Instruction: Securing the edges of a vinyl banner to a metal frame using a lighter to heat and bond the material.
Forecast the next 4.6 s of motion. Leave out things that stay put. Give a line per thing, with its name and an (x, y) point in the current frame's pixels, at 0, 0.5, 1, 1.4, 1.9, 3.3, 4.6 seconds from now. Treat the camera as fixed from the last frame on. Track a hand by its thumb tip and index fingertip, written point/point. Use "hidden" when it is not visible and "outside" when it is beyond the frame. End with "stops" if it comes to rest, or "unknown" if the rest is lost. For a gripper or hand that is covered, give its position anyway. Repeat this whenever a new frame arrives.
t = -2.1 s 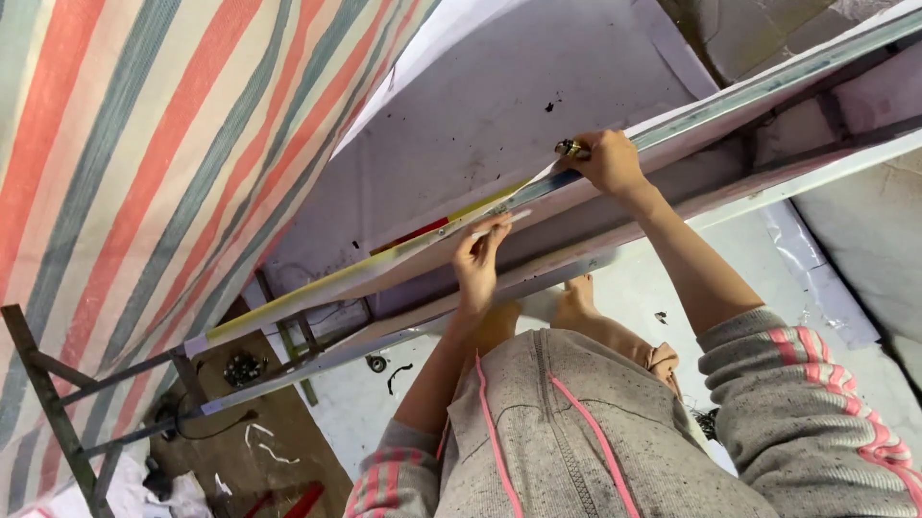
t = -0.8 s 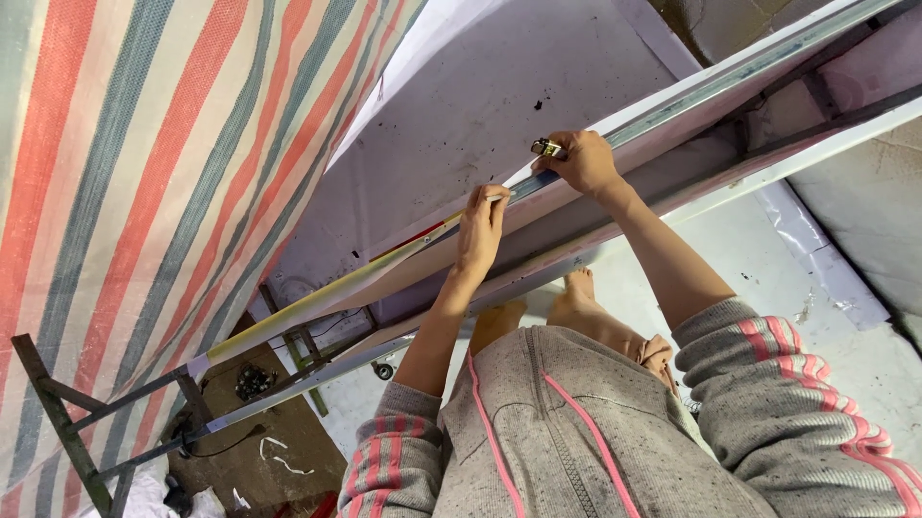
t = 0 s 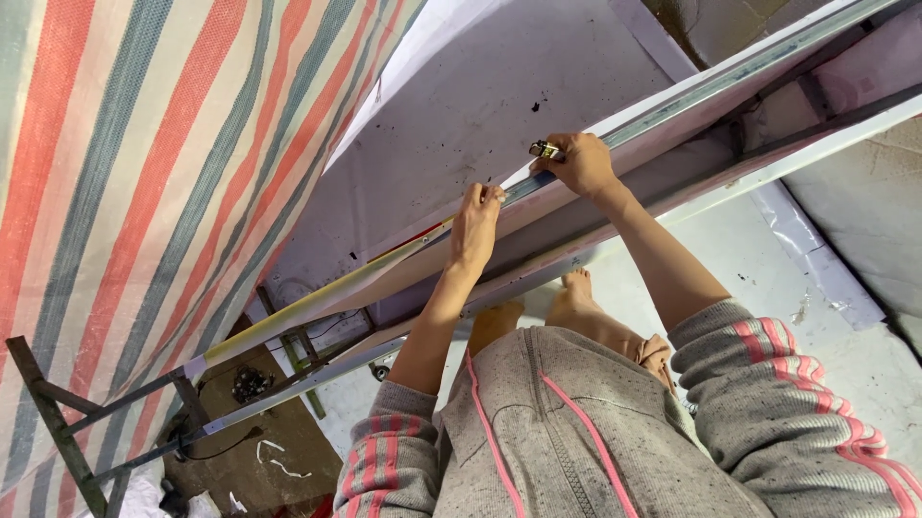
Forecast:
yellow lighter: (546, 151) (547, 150) (549, 151) (551, 154) (559, 191) (531, 171) (618, 165)
white hot glue stick: (493, 196) (502, 204) (505, 249) (452, 232) (499, 219) (516, 243) (439, 228)
left hand: (501, 198)/(497, 197) (512, 213)/(516, 211) (515, 236)/(519, 233) (463, 228)/(466, 217) (496, 212)/(501, 198) (507, 232)/(516, 207) (444, 236)/(443, 215)
right hand: (531, 167)/(549, 159) (531, 166)/(550, 160) (531, 165)/(549, 160) (534, 167)/(552, 162) (565, 180)/(548, 176) (531, 193)/(543, 177) (599, 175)/(608, 165)

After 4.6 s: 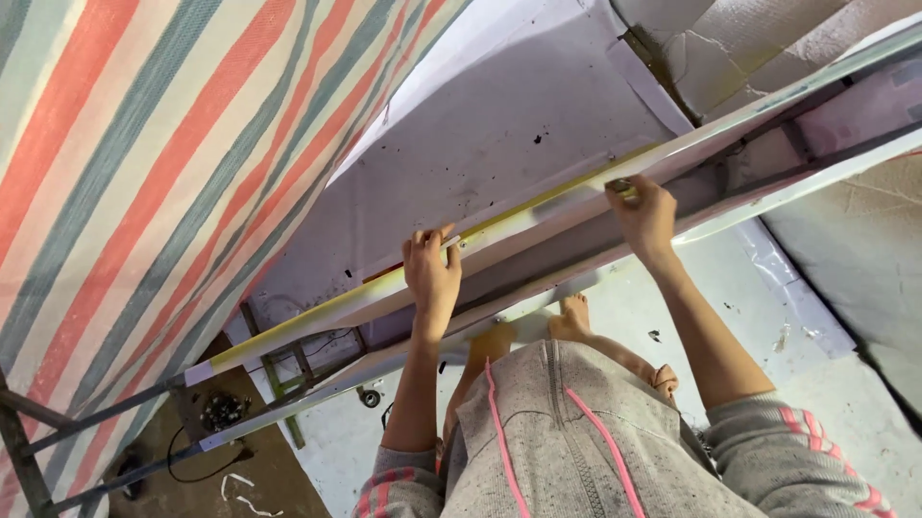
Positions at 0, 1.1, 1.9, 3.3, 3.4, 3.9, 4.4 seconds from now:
yellow lighter: (622, 189) (563, 304) (604, 313) (650, 316) (649, 315) (647, 322) (661, 320)
white hot glue stick: (449, 242) (514, 202) (500, 209) (485, 273) (484, 271) (492, 267) (410, 271)
left hand: (454, 250)/(453, 229) (535, 221)/(513, 229) (521, 232)/(498, 236) (494, 276)/(483, 255) (490, 271)/(483, 256) (496, 255)/(491, 255) (421, 274)/(418, 262)
right hand: (604, 198)/(613, 189) (546, 311)/(558, 314) (585, 317)/(588, 314) (627, 321)/(623, 316) (626, 321)/(623, 315) (624, 324)/(621, 318) (633, 323)/(630, 318)

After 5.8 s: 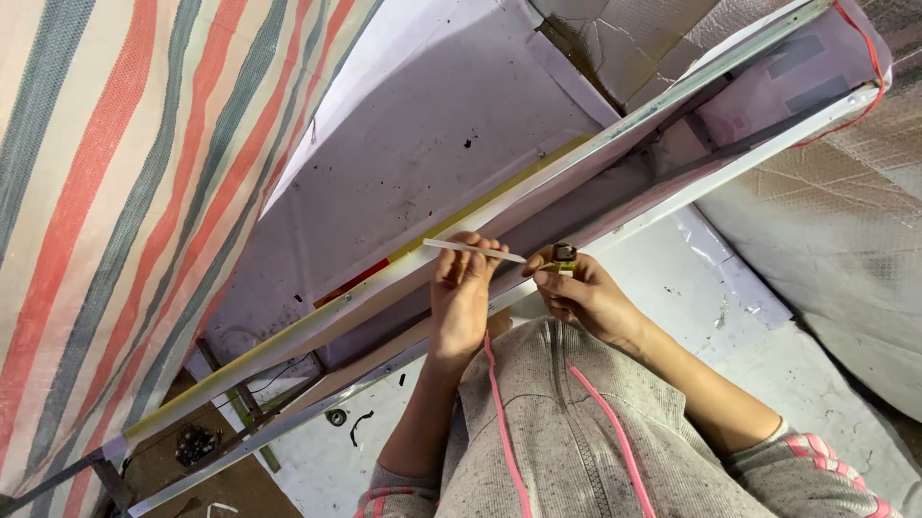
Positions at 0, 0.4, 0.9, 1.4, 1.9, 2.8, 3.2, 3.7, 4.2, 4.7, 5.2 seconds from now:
yellow lighter: (563, 260) (554, 255) (551, 265) (548, 270) (540, 275) (542, 272) (543, 272) (540, 271) (538, 269) (531, 272) (553, 221)
white hot glue stick: (474, 250) (484, 257) (450, 248) (369, 285) (474, 280) (492, 270) (493, 269) (489, 269) (488, 269) (480, 272) (446, 275)
left hand: (477, 250)/(477, 235) (481, 261)/(478, 243) (415, 259)/(433, 246) (355, 292)/(366, 278) (455, 285)/(464, 275) (478, 274)/(487, 265) (480, 274)/(489, 265) (478, 274)/(487, 264) (476, 275)/(482, 266) (472, 274)/(478, 267) (431, 279)/(436, 274)
right hand: (538, 277)/(534, 272) (555, 268)/(532, 256) (561, 249)/(532, 271) (549, 240)/(546, 293) (537, 252)/(539, 299) (545, 249)/(540, 293) (547, 249)/(541, 293) (542, 248)/(536, 293) (537, 247)/(534, 291) (529, 249)/(529, 294) (532, 228)/(540, 236)

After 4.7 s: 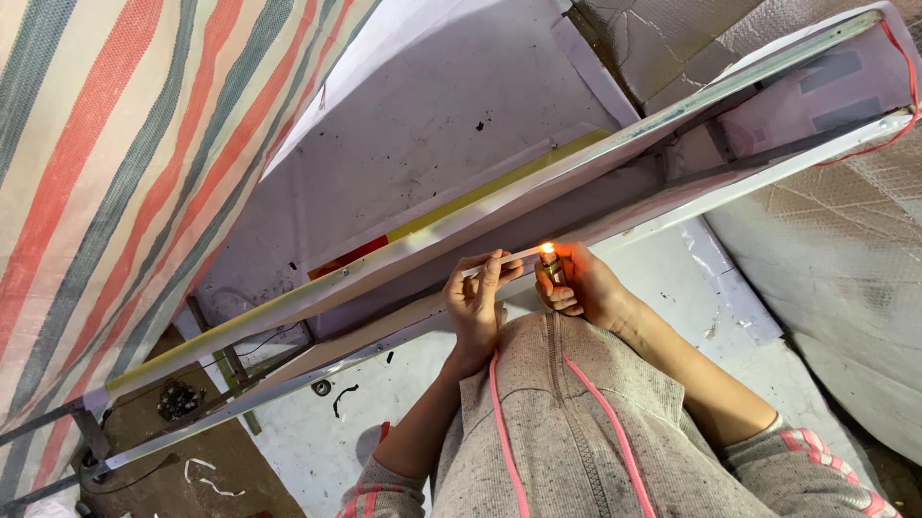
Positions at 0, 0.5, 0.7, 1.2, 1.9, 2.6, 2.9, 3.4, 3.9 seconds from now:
yellow lighter: (552, 266) (579, 217) (558, 183) (524, 144) (523, 134) stops
white hot glue stick: (501, 260) (466, 260) (422, 271) (448, 246) (468, 188) (488, 179) (488, 175) (481, 180) (464, 186)
left hand: (494, 262)/(499, 254) (450, 262)/(455, 257) (410, 276)/(415, 270) (440, 249)/(442, 243) (472, 187)/(475, 186) (498, 178)/(495, 176) (496, 180)/(497, 181) (490, 180)/(484, 183) (477, 183)/(467, 187)
right hand: (552, 242)/(547, 288) (558, 221)/(563, 231) (561, 192)/(550, 168) (516, 160)/(522, 149) (508, 153)/(513, 148) stops

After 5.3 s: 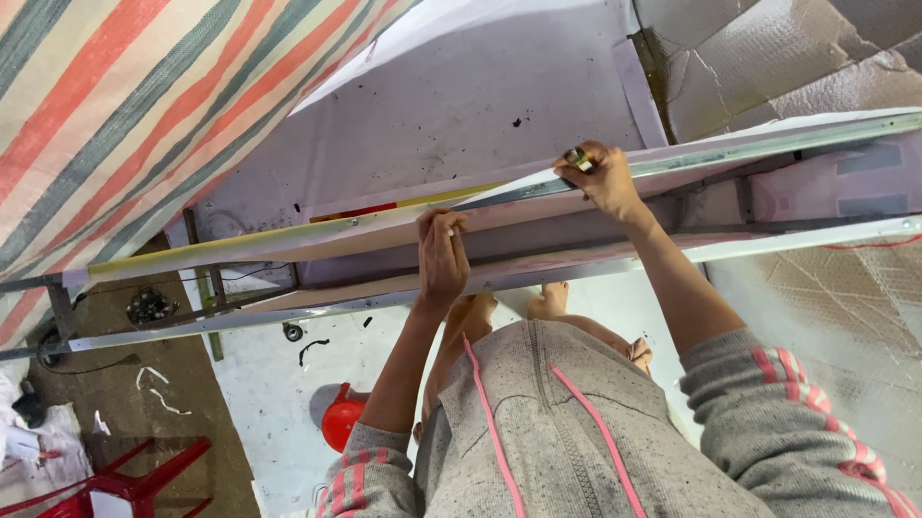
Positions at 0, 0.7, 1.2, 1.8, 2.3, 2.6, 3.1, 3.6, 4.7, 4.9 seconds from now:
yellow lighter: (579, 160) (570, 213) (589, 185) (543, 170) (548, 173) (551, 174) (581, 233) (591, 247) stops
white hot glue stick: (452, 230) (483, 224) (500, 220) hidden hidden hidden hidden hidden hidden (408, 229)
left hand: (452, 227)/(470, 220) (522, 202)/(536, 178) (540, 216)/(543, 189) (478, 210)/(469, 199) (487, 226)/(463, 208) (504, 206)/(486, 192) (560, 193)/(547, 190) (561, 200)/(554, 187) (470, 224)/(481, 218) (414, 223)/(419, 209)
right hand: (556, 171)/(560, 166) (569, 198)/(563, 195) (571, 186)/(569, 178) (555, 200)/(563, 176) (549, 200)/(558, 184) (560, 195)/(561, 183) (579, 241)/(572, 202) (589, 257)/(595, 241) stops

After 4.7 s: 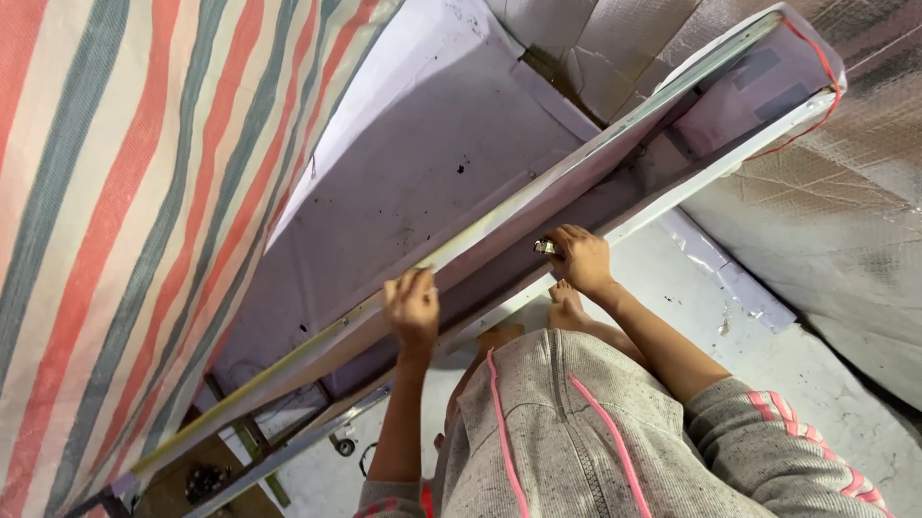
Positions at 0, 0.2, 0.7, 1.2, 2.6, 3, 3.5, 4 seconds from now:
yellow lighter: (547, 248) (547, 248) (551, 244) (558, 240) (563, 236) (565, 236) (570, 233) (582, 223)
white hot glue stick: hidden (377, 309) (344, 335) (394, 277) (405, 249) (401, 247) hidden hidden
left hand: (427, 279)/(433, 270) (380, 301)/(378, 288) (352, 329)/(345, 318) (402, 279)/(397, 269) (408, 268)/(404, 265) (405, 268)/(403, 264) (406, 275)/(407, 265) (431, 279)/(417, 263)
right hand: (550, 255)/(553, 243) (549, 253)/(552, 241) (554, 254)/(554, 239) (562, 251)/(564, 236) (565, 246)/(568, 233) (566, 245)/(570, 234) (570, 243)/(572, 229) (583, 233)/(585, 220)

